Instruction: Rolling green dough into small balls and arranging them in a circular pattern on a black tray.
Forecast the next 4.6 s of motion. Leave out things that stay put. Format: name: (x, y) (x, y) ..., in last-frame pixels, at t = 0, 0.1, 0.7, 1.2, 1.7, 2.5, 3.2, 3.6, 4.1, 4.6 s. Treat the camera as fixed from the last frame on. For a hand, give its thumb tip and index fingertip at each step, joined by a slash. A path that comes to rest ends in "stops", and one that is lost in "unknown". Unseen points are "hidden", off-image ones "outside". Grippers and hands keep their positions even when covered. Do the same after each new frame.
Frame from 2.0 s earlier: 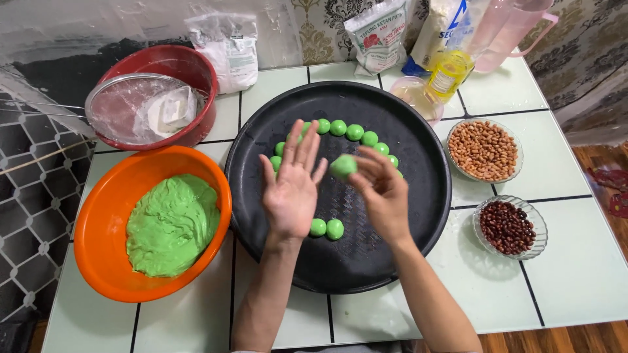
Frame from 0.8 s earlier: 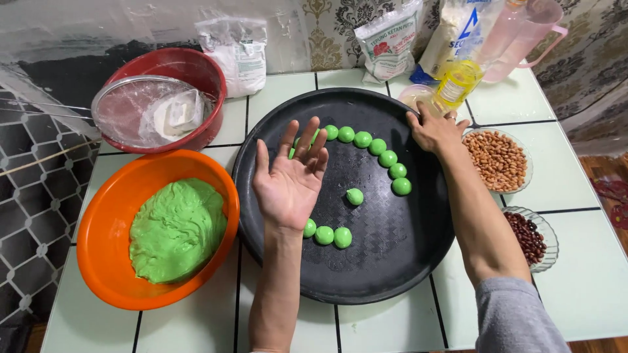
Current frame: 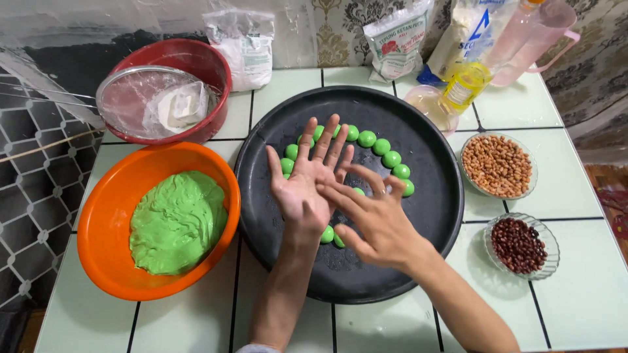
green dough ball: (357, 193) (357, 193) (355, 195) (368, 152) (321, 181) (333, 187) (344, 193) (339, 196) (332, 200) (330, 195)
left hand: (265, 147)/(313, 118) (264, 147)/(311, 118) (249, 143)/(293, 113) (270, 138)/(310, 115) (278, 140)/(321, 117) (292, 145)/(340, 120) (293, 146)/(338, 125) (290, 150)/(332, 119) (281, 146)/(338, 118) (282, 145)/(329, 125)
right hand: (331, 233)/(318, 187) (325, 245)/(313, 197) (360, 193)/(345, 175) (362, 167)/(363, 137) (341, 178)/(339, 141) (317, 155)/(338, 108) (347, 128)/(334, 102) (283, 182)/(287, 130) (320, 131)/(334, 91) (337, 130)/(322, 107)

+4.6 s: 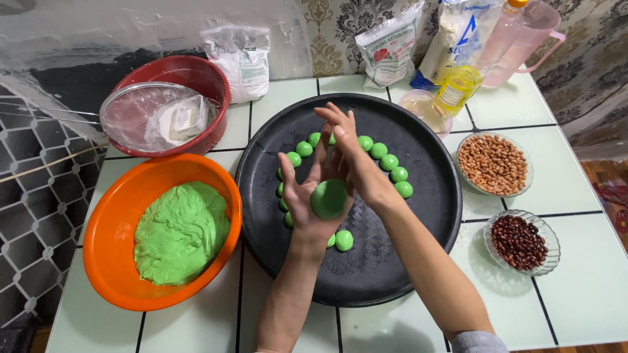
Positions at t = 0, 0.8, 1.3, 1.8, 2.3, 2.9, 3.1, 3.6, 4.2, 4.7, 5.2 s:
green dough ball: (330, 199) (326, 206) (327, 210) (320, 198) (346, 202) (324, 195) (320, 196) (321, 196) (330, 200) stops
left hand: (281, 153)/(326, 132) (281, 154)/(327, 137) (285, 150)/(327, 126) (271, 155)/(318, 122) (300, 154)/(351, 133) (285, 149)/(330, 125) (282, 149)/(326, 126) (284, 148)/(328, 128) (300, 153)/(342, 132) stops
right hand: (334, 137)/(319, 115) (304, 169)/(298, 159) (305, 174)/(302, 171) (342, 158)/(334, 153) (349, 141)/(354, 120) (497, 179)/(488, 172) (505, 171)/(491, 167) (507, 166)/(493, 159) (351, 196)/(329, 198) (354, 192)/(332, 193) (339, 198)/(325, 212)

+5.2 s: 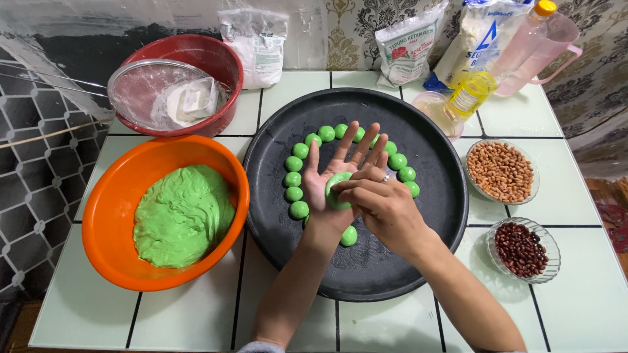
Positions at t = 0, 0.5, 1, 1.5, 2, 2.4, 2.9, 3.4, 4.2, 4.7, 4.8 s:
left hand: (312, 141)/(357, 123) (309, 140)/(353, 122) (306, 139)/(349, 121) (307, 140)/(349, 122) (305, 140)/(348, 122) (307, 140)/(357, 118) (307, 143)/(343, 125) (302, 145)/(335, 128) (301, 148)/(329, 132) (298, 145)/(327, 131) (296, 144)/(329, 129)
right hand: (353, 188)/(339, 201) (354, 182)/(346, 189) (350, 188)/(340, 175) (336, 197)/(342, 192) (330, 207)/(337, 174) (353, 187)/(346, 166) (348, 195)/(342, 179) (339, 191)/(335, 181) (340, 199)/(334, 192) (356, 211)/(337, 196) (363, 206)/(346, 189)

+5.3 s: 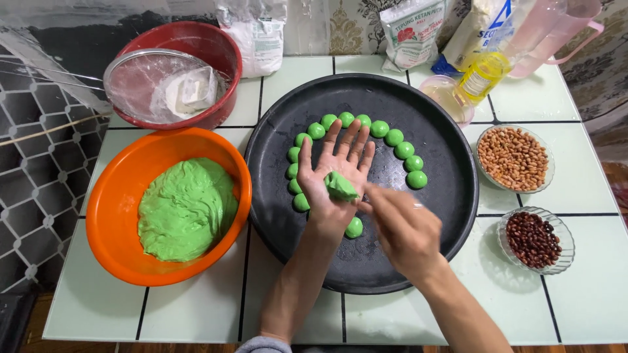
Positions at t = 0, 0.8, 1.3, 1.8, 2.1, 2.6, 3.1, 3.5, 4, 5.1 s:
green dough ball: (341, 186) (351, 200) (358, 204) (350, 192) (349, 191) (348, 191) (355, 195) (349, 193) (352, 190) (341, 190)
left hand: (302, 138)/(337, 123) (325, 136)/(374, 125) (340, 136)/(385, 130) (333, 133)/(375, 131) (330, 131)/(372, 131) (325, 131)/(371, 129) (332, 138)/(379, 129) (327, 135)/(372, 127) (324, 134)/(368, 126) (309, 136)/(356, 124)
right hand: (366, 206)/(359, 192) (362, 220)/(361, 201) (357, 194)/(349, 185) (350, 199)/(342, 188) (348, 209)/(342, 183) (355, 205)/(350, 180) (350, 210)/(345, 170) (346, 227)/(347, 171) (352, 195)/(341, 185) (357, 197)/(351, 181)

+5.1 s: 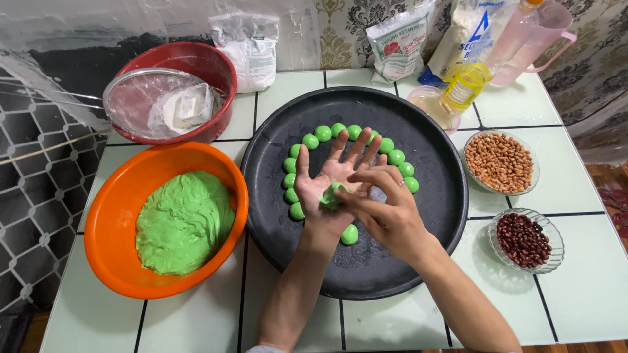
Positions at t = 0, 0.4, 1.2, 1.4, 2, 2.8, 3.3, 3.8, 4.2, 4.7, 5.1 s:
green dough ball: (333, 196) (334, 197) hidden hidden (330, 191) hidden hidden hidden hidden (335, 205) (346, 199)
left hand: (300, 147)/(344, 133) (303, 146)/(348, 134) (318, 148)/(347, 130) (297, 143)/(339, 116) (284, 149)/(324, 115) (299, 173)/(336, 141) (302, 178)/(349, 147) (286, 177)/(336, 143) (282, 178)/(335, 141) (268, 164)/(323, 114) (281, 171)/(336, 122)
right hand: (347, 202)/(340, 187) (337, 204)/(334, 192) (298, 202)/(302, 145) (319, 187)/(308, 127) (317, 212)/(312, 139) (326, 206)/(340, 127) (313, 209)/(342, 119) (313, 203)/(343, 131) (324, 206)/(349, 128) (308, 228)/(334, 147) (319, 215)/(342, 138)

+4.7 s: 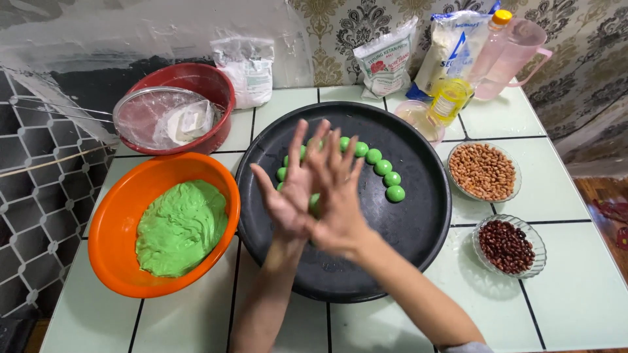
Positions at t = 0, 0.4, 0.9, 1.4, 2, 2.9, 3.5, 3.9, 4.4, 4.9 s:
green dough ball: (315, 204) (324, 198) (333, 196) (318, 191) (320, 190) (325, 199) (329, 206) (328, 198) (318, 201) (316, 206)
left hand: (256, 166)/(308, 123) (264, 172)/(318, 129) (278, 170)/(321, 148) (265, 170)/(301, 144) (265, 176)/(297, 147) (283, 180)/(327, 141) (278, 184)/(329, 148) (270, 175)/(315, 146) (268, 174)/(310, 147) (277, 177)/(316, 154)
right hand: (288, 223)/(310, 150) (299, 211)/(318, 141) (343, 159)/(335, 118) (320, 219)/(315, 214) (311, 221)/(311, 216) (275, 260)/(276, 184) (342, 180)/(347, 136) (347, 172)/(349, 168) (330, 205)/(326, 182) (331, 203)/(324, 199)

